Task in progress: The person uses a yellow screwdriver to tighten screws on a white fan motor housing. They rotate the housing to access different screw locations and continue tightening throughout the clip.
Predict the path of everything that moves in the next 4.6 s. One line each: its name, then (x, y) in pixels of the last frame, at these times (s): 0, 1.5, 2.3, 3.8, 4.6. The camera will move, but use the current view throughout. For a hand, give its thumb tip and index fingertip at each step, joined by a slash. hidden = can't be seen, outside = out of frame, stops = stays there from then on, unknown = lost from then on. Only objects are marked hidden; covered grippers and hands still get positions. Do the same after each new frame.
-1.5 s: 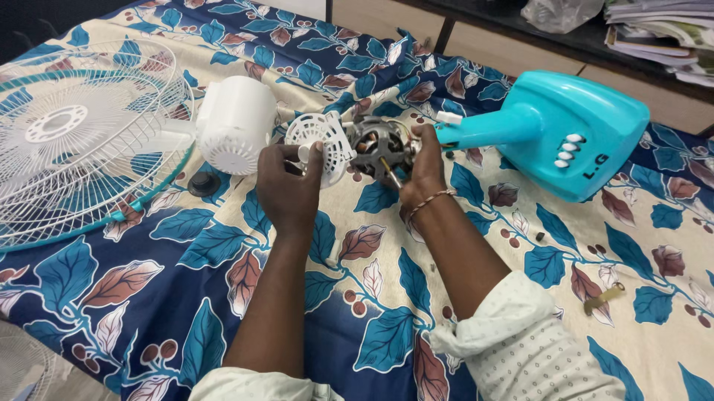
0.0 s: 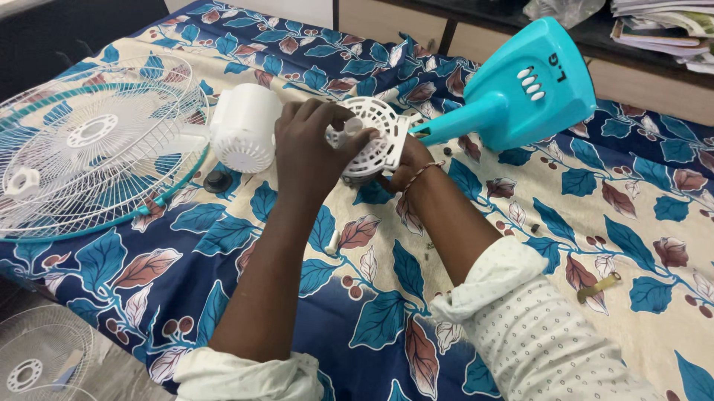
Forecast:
white round vented motor cover: (367, 136) (354, 128) (348, 129) (354, 139) (355, 139)
turquoise fan stand with motor: (502, 102) (496, 78) (491, 77) (489, 82) (489, 83)
left hand: (370, 137)/(345, 123) (374, 164)/(297, 105) (362, 163)/(336, 129) (364, 159)/(313, 112) (361, 166)/(346, 121)
right hand: (376, 118)/(357, 124) (386, 104)/(376, 117) (356, 148)/(378, 103) (358, 155)/(365, 132) (359, 157)/(362, 130)

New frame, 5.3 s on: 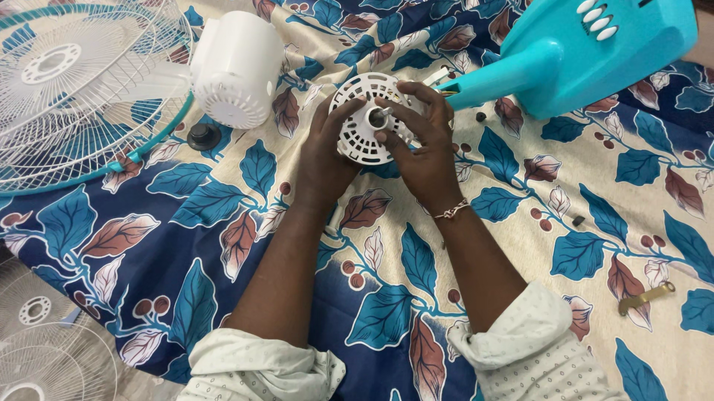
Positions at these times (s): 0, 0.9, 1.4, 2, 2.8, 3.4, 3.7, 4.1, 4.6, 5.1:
right hand: (375, 139)/(379, 104) (366, 176)/(410, 82) (365, 181)/(408, 80) (370, 175)/(410, 79) (367, 176)/(410, 79) (366, 175)/(415, 81) (366, 175)/(414, 80) (368, 175)/(415, 79) (368, 178)/(413, 79) (369, 177)/(410, 83)

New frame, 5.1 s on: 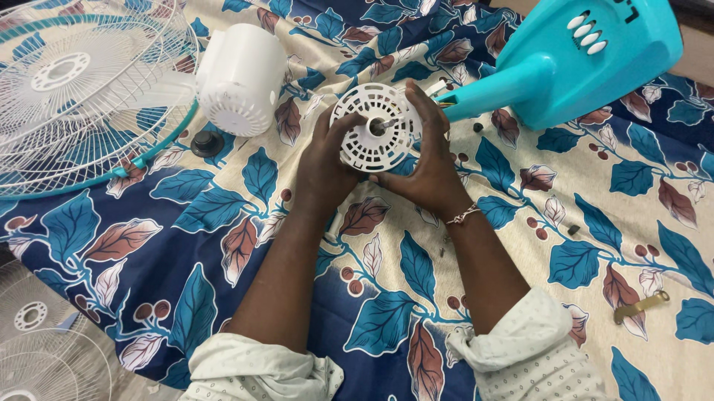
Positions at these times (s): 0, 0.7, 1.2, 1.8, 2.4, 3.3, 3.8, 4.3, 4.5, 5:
turquoise fan stand with motor: (550, 70) (549, 71) (550, 72) (549, 74) (544, 92) (548, 79) (544, 82) (545, 86) (545, 87) (553, 86)
right hand: (369, 183)/(410, 93) (369, 184)/(412, 91) (369, 184)/(412, 93) (429, 147)/(423, 100) (442, 225)/(430, 218) (381, 156)/(408, 126) (377, 150)/(407, 116) (375, 149)/(407, 113) (377, 146)/(409, 112) (376, 145)/(397, 110)

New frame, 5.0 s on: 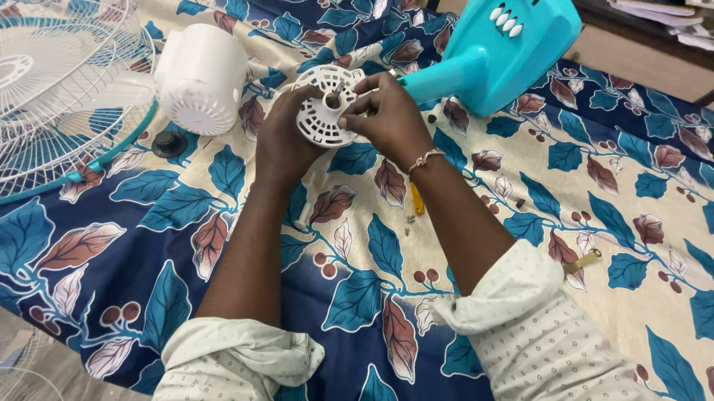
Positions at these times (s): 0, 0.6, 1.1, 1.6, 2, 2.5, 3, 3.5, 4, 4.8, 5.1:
white round vented motor cover: (330, 106) (330, 100) (325, 100) (322, 93) (324, 91) (329, 97) (329, 98) (325, 97) stops
turquoise fan stand with motor: (489, 58) (491, 53) (488, 57) (489, 56) (485, 58) (481, 70) (499, 63) (488, 63) stops
yellow screwdriver: (416, 196) (416, 196) (416, 196) (416, 196) (416, 196) (416, 196) (417, 97) (352, 52) (341, 55) (324, 71) (328, 63)
small metal screw: (339, 124) (338, 108) (335, 112) hidden hidden hidden hidden hidden hidden hidden hidden
left hand: (342, 136)/(319, 92) (344, 135)/(316, 83) (346, 136)/(317, 83) (341, 129)/(314, 84) (342, 127)/(312, 81) (334, 132)/(313, 89) (333, 138)/(311, 91) (333, 133)/(307, 85) stops
right hand: (341, 123)/(357, 89) (343, 112)/(353, 83) (341, 115)/(352, 84) (335, 95)/(343, 72) (369, 84)/(362, 76) (437, 193)/(407, 192) (400, 106)/(414, 53) (340, 55)/outside (329, 54)/(344, 2) (310, 70)/(313, 24) (309, 53)/(317, 3)

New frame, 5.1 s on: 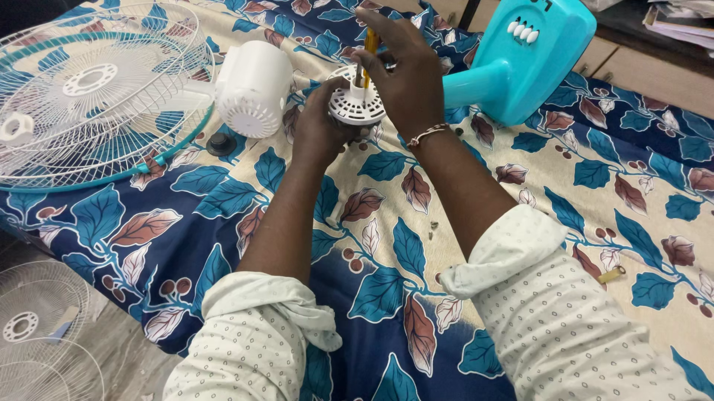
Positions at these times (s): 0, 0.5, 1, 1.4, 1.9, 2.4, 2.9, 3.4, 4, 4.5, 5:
left hand: (363, 133)/(347, 86) (364, 130)/(347, 85) (366, 131)/(347, 86) (369, 131)/(341, 71) (370, 136)/(348, 83) (375, 142)/(350, 83) (368, 126)/(347, 85) stops
right hand: (350, 55)/(360, 12) (351, 56)/(357, 14) (354, 50)/(357, 10) (356, 57)/(360, 10) (356, 49)/(361, 16) (365, 48)/(365, 19) (364, 58)/(366, 9) (364, 49)/(371, 10) (365, 45)/(364, 11) (364, 42)/(366, 11) (366, 49)/(367, 14)

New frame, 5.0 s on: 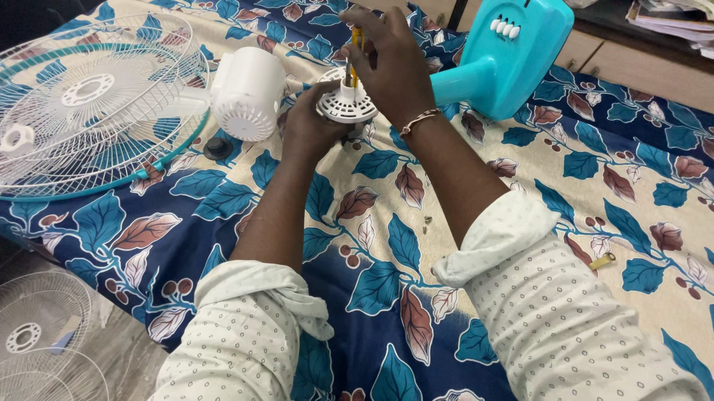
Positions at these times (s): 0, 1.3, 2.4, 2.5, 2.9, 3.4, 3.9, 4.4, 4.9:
white round vented motor cover: (347, 97) (348, 97) (347, 97) (348, 98) (345, 105) (348, 101) (349, 101) (349, 105) (359, 122)
yellow screwdriver: (356, 55) (362, 58) (356, 60) (358, 60) (352, 71) (356, 74) (353, 69) (374, 81) (426, 172)
left hand: (357, 124)/(337, 86) (361, 127)/(338, 84) (357, 124)/(337, 85) (360, 126)/(337, 84) (362, 131)/(341, 85) (357, 134)/(336, 90) (358, 131)/(338, 90) (358, 136)/(339, 95) (359, 151)/(348, 112)
right hand: (350, 48)/(349, 13) (349, 53)/(346, 20) (352, 47)/(345, 29) (352, 49)/(349, 29) (335, 65)/(354, 44) (357, 54)/(345, 24) (353, 46)/(343, 32) (377, 62)/(379, 50) (446, 169)/(444, 162)

